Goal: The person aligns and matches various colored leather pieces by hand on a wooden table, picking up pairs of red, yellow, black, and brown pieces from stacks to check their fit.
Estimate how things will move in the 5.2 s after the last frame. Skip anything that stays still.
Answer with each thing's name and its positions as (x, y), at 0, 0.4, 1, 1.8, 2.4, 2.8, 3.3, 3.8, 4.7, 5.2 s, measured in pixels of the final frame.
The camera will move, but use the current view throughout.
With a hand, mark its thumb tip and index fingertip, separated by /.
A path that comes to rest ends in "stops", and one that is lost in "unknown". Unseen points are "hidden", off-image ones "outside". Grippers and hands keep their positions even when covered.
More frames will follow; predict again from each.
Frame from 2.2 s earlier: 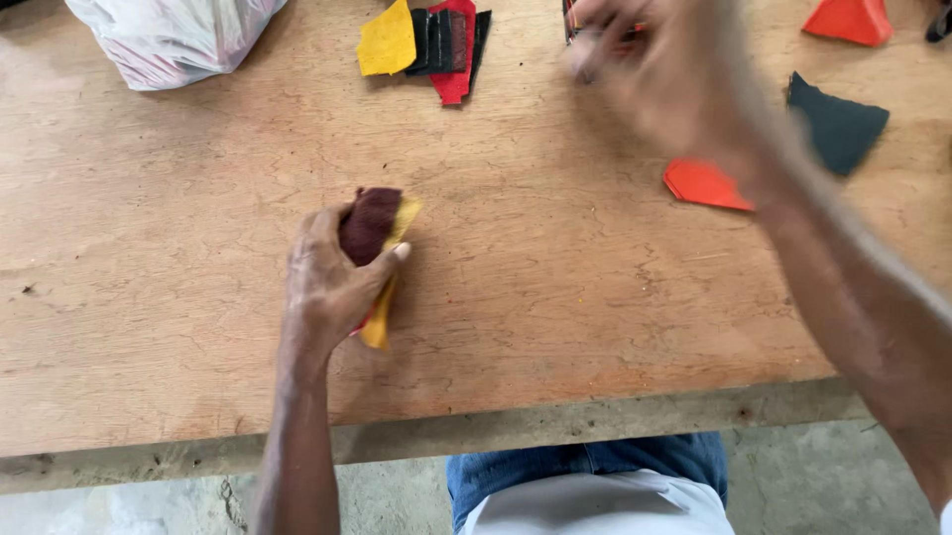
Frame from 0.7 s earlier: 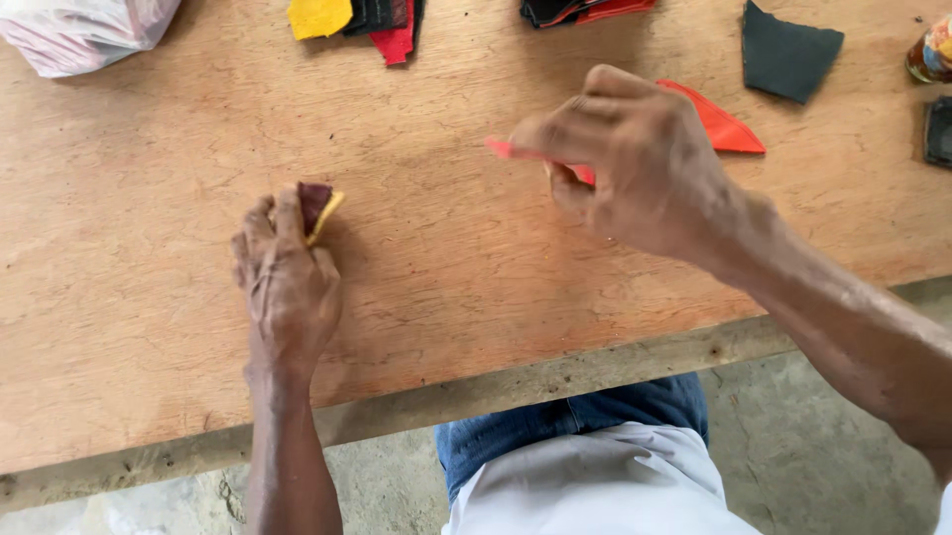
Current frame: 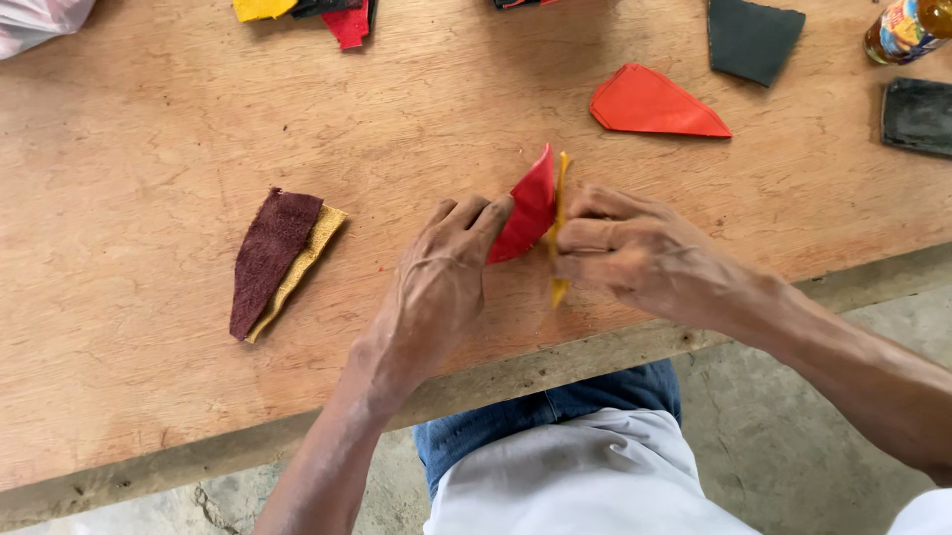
curved red leather piece: (527, 211) (559, 178) (490, 262) (494, 263) (486, 260) (490, 261) (495, 270) (512, 325) (576, 245) (566, 250)
curved yellow leather strip: (559, 230) (671, 244) (584, 247) (551, 238) (547, 235) (541, 242) (531, 210) (540, 200) (517, 276) (520, 277)
left hand: (463, 253)/(507, 188) (570, 179)/(544, 154) (488, 217)/(482, 182) (481, 214)/(476, 189) (477, 215)/(465, 191) (481, 216)/(470, 190) (456, 226)/(414, 186) (535, 219)/(535, 203) (502, 223)/(510, 208) (506, 227)/(510, 207)
right hand: (590, 272)/(553, 276) (680, 221)/(671, 189) (569, 213)/(559, 189) (540, 193)/(536, 179) (529, 191)/(521, 176) (524, 199)/(516, 184) (523, 184)/(558, 188) (568, 313)/(564, 298) (548, 216)/(546, 197) (541, 218)/(537, 199)

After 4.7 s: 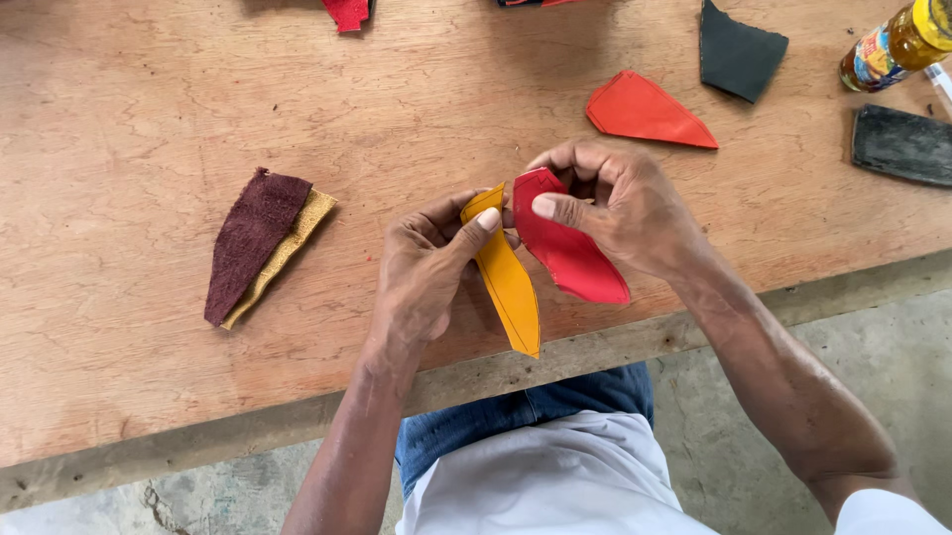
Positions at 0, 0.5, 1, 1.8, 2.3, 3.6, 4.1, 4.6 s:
curved red leather piece: (568, 244) (558, 248) (559, 249) (559, 251) (561, 251) (548, 254) (556, 261) (544, 208)
curved yellow leather strip: (504, 273) (507, 274) (510, 276) (511, 278) (509, 276) (501, 278) (526, 317) (502, 237)
left hand: (491, 215)/(498, 197) (495, 220)/(498, 197) (495, 219)/(501, 196) (500, 224)/(502, 200) (494, 218)/(503, 200) (505, 206)/(502, 193) (512, 197)/(510, 195) (494, 211)/(489, 176)
right hand: (540, 210)/(538, 189) (533, 212)/(528, 190) (531, 212)/(527, 191) (531, 213)/(527, 192) (529, 210)/(526, 192) (523, 201)/(520, 199) (525, 194)/(523, 193) (531, 211)/(519, 195)

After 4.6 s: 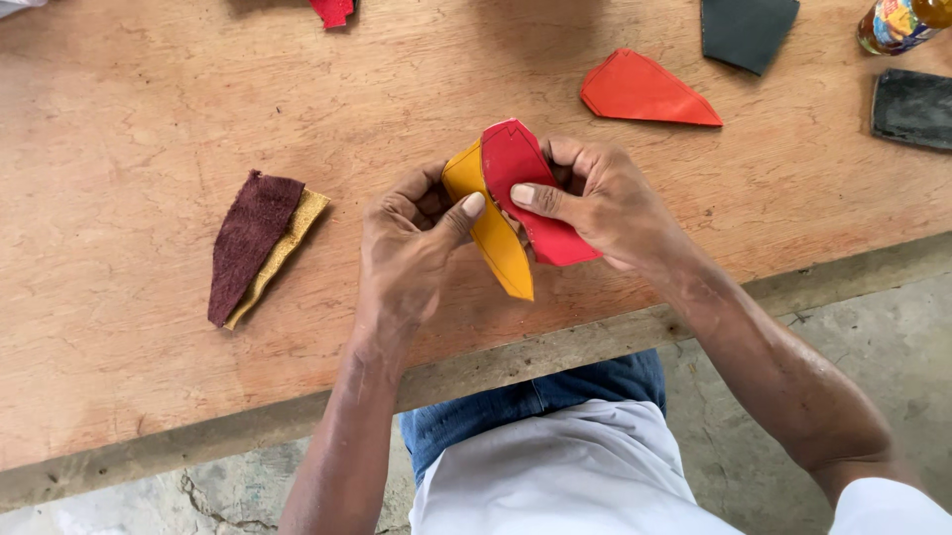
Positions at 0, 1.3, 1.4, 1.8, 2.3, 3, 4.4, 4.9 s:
curved red leather piece: (533, 193) (526, 192) (526, 194) (525, 197) (516, 176) (529, 183) (518, 188) (514, 192)
curved yellow leather strip: (489, 223) (482, 217) (481, 217) (483, 224) (480, 204) (472, 210) (478, 210) (477, 216)
left hand: (481, 197)/(476, 163) (473, 185)/(470, 158) (468, 180)/(470, 158) (474, 178)/(474, 161) (464, 181)/(460, 146) (470, 193)/(470, 160) (467, 185)/(460, 154) (468, 188)/(460, 152)
right hand: (519, 196)/(508, 182) (503, 190)/(501, 177) (502, 191)/(502, 179) (499, 194)/(497, 180) (508, 218)/(501, 161) (520, 175)/(499, 169) (492, 182)/(483, 169) (489, 191)/(492, 183)

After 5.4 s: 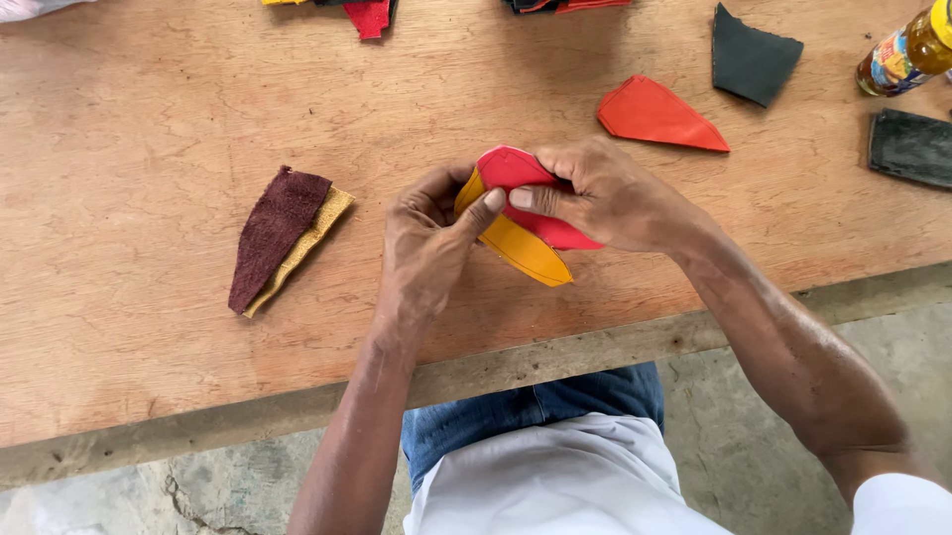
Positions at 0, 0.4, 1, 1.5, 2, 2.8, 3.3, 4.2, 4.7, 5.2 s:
curved red leather piece: (527, 198) (482, 178) (482, 266) (489, 319) (492, 342) (479, 294) (494, 229) (504, 197) (495, 202) (496, 200)
curved yellow leather strip: (509, 238) (534, 193) (537, 256) (538, 299) (547, 324) (531, 272) (550, 216) (556, 189) (550, 194) (549, 192)
left hand: (498, 197)/(488, 166) (505, 241)/(482, 187) (493, 254)/(475, 221) (501, 310)/(478, 266) (504, 335)/(498, 300) (505, 291)/(487, 257) (523, 234)/(505, 205) (511, 191)/(504, 152) (498, 184)/(489, 148) (495, 182)/(487, 145)
right hand: (517, 192)/(521, 186) (580, 198)/(557, 192) (538, 256)/(529, 233) (544, 305)/(538, 281) (547, 325)/(546, 297) (526, 289)/(532, 253) (543, 237)/(545, 205) (550, 183)/(548, 158) (541, 173)/(540, 151) (539, 171)/(540, 150)

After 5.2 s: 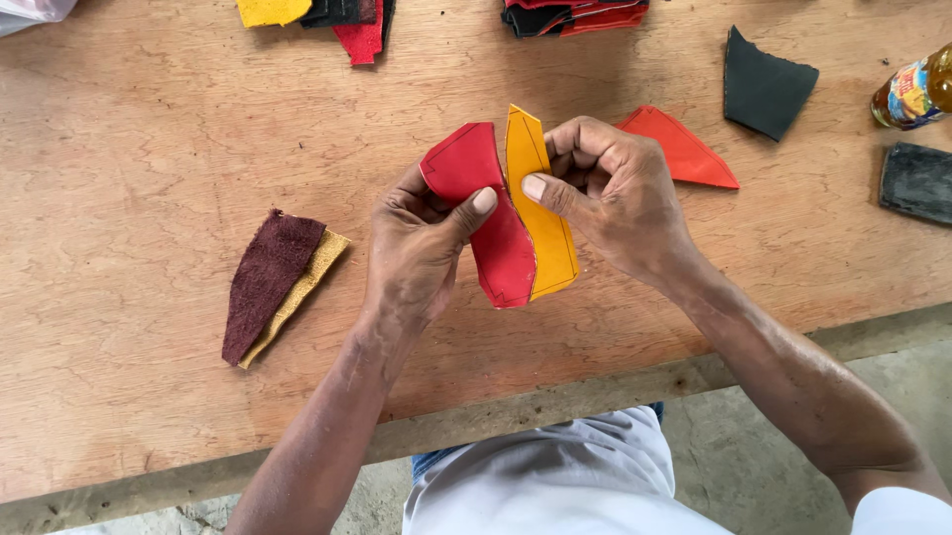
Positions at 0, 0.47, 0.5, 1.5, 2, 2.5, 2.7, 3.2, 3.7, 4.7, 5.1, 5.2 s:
curved red leather piece: (485, 214) (482, 213) (482, 213) (485, 223) (480, 220) (480, 220) (479, 225) (486, 237) (502, 254) (513, 234) (520, 240) (521, 241)
curved yellow leather strip: (540, 205) (536, 204) (536, 204) (532, 217) (527, 213) (526, 215) (527, 219) (531, 230) (546, 238) (567, 222) (572, 226) (572, 228)
left hand: (484, 195)/(475, 156) (488, 195)/(475, 153) (489, 195)/(476, 153) (487, 174)/(492, 154) (477, 169)/(482, 150) (480, 168)/(487, 154) (486, 174)/(490, 156) (494, 174)/(497, 162) (507, 187)/(518, 183) (494, 178)/(500, 142) (498, 174)/(503, 144) (499, 176)/(504, 149)
right hand: (529, 183)/(530, 161) (525, 185)/(530, 165) (524, 185)/(531, 166) (524, 162)/(512, 155) (512, 156)/(511, 157) (511, 161)/(510, 159) (511, 163)/(509, 164) (513, 174)/(512, 169) (522, 185)/(526, 185) (547, 178)/(544, 187) (553, 179)/(547, 189) (555, 182)/(548, 189)

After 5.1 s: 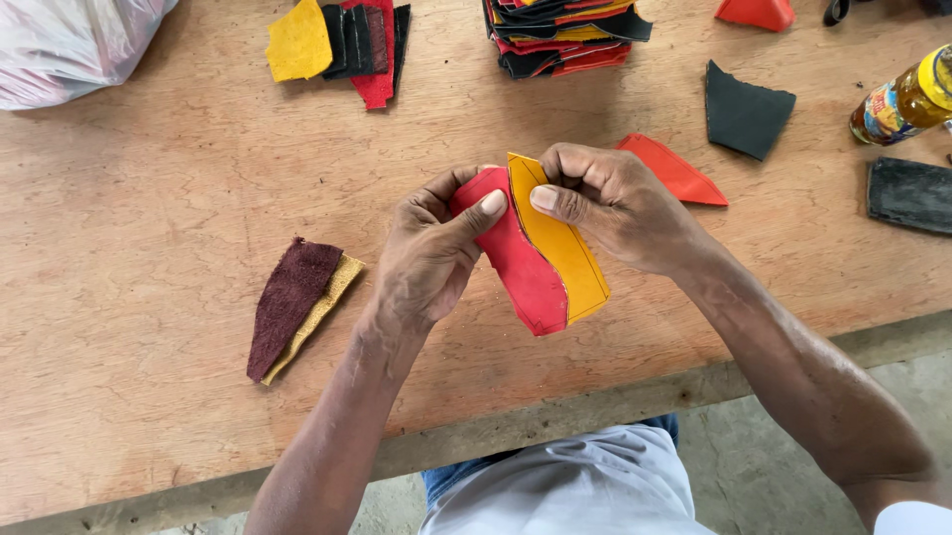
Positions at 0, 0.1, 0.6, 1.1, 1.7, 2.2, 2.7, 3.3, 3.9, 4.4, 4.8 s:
curved red leather piece: (513, 253) (514, 254) (513, 252) (520, 258) (521, 257) (500, 237) (499, 239) (504, 224) (502, 232) (502, 231) (520, 230)
curved yellow leather strip: (558, 239) (558, 241) (558, 241) (568, 246) (564, 251) (551, 232) (547, 233) (556, 218) (548, 228) (553, 227) (565, 225)
left hand: (491, 196)/(496, 171) (492, 197)/(497, 175) (509, 201)/(512, 184) (504, 197)/(515, 180) (523, 207)/(528, 192) (510, 207)/(512, 177) (499, 202)/(505, 183) (518, 220)/(517, 192) (521, 225)/(515, 201) (514, 217)/(510, 192) (537, 218)/(531, 186)
right hand: (538, 198)/(535, 208) (540, 200)/(537, 208) (545, 196)/(536, 197) (546, 192)/(529, 195) (540, 213)/(542, 208) (552, 201)/(543, 196) (537, 212)/(528, 214) (555, 199)/(547, 201) (533, 221)/(528, 206) (537, 230)/(524, 217) (545, 228)/(532, 216)

